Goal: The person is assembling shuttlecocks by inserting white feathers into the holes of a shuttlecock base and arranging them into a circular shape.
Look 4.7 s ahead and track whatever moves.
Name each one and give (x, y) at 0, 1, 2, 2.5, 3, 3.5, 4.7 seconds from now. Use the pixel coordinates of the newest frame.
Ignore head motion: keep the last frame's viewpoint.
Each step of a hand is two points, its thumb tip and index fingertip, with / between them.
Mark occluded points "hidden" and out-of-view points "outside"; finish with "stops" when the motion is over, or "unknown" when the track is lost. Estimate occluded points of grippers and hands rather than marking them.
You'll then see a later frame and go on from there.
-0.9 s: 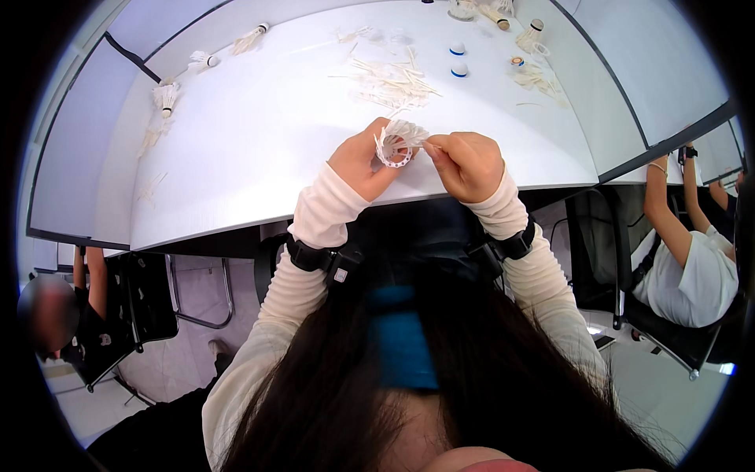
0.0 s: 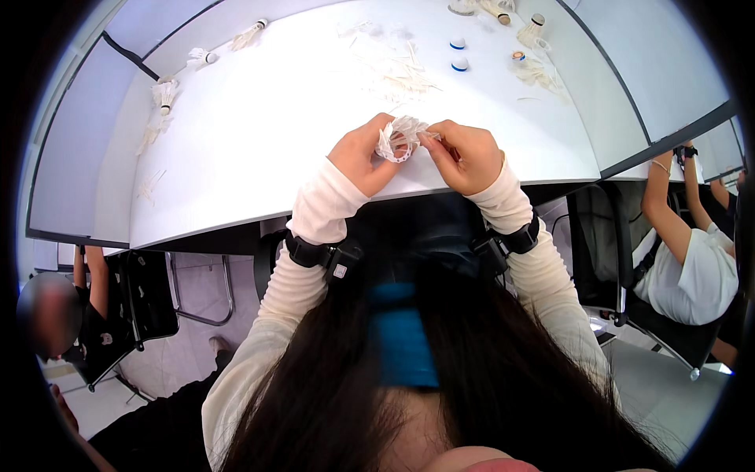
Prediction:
partly assembled white shuttlecock: (400, 139) (397, 145) (398, 146) (403, 140) (401, 127) (380, 115) (389, 140)
white feather: hidden hidden hidden hidden hidden (418, 113) (435, 128)
left hand: (402, 153)/(403, 137) (404, 152)/(400, 133) (400, 157)/(397, 132) (405, 147)/(392, 129) (398, 145)/(385, 116) (397, 128)/(377, 101) (392, 146)/(387, 131)
right hand: (425, 143)/(427, 137) (421, 147)/(427, 145) (419, 144)/(420, 150) (420, 137)/(421, 146) (437, 113)/(438, 119) (446, 135)/(436, 126) (431, 136)/(424, 91)

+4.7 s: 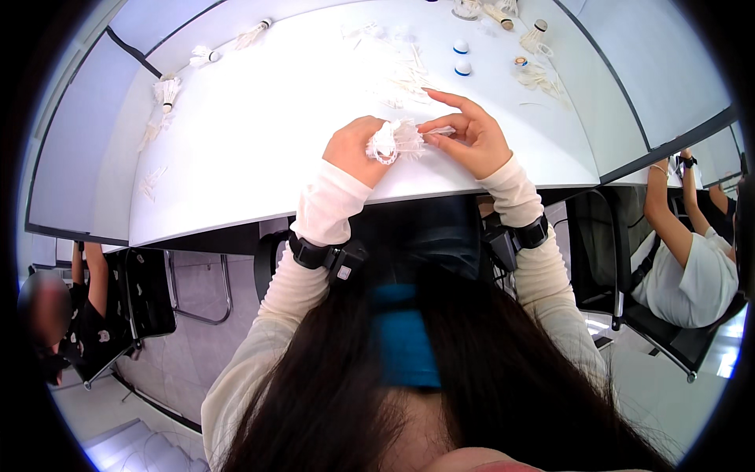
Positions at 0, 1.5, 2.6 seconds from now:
partly assembled white shuttlecock: (393, 142) (387, 122) (403, 140)
white feather: (439, 131) (454, 130) (442, 147)
right hand: (435, 139)/(429, 94) (460, 126)/(464, 137) (439, 148)/(450, 153)

